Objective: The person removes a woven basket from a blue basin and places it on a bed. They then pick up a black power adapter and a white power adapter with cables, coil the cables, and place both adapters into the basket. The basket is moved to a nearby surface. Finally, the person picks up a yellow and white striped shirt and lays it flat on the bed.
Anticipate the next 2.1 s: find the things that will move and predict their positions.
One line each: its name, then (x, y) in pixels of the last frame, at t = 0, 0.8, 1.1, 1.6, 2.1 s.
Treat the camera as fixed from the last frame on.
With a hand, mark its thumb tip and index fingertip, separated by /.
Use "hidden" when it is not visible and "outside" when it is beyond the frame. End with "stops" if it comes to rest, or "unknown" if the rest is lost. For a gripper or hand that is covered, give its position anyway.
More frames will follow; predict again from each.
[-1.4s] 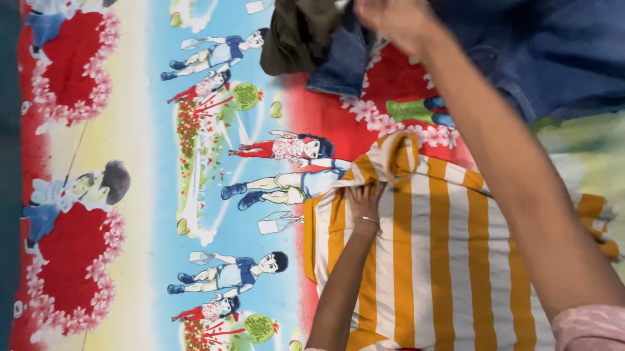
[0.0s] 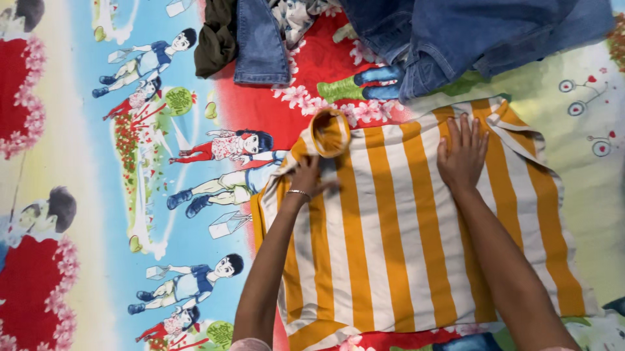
yellow and white striped shirt: (415, 222) (416, 227) (416, 221) (428, 216) (418, 217)
left hand: (335, 182)/(312, 149) (409, 156)/(398, 131) (410, 154)/(401, 129) (407, 148)/(400, 125) (339, 125)/(337, 118)
right hand: (444, 141)/(452, 120) (447, 141)/(458, 119) (534, 111)/(552, 90) (457, 125)/(463, 108) (458, 125)/(463, 108)

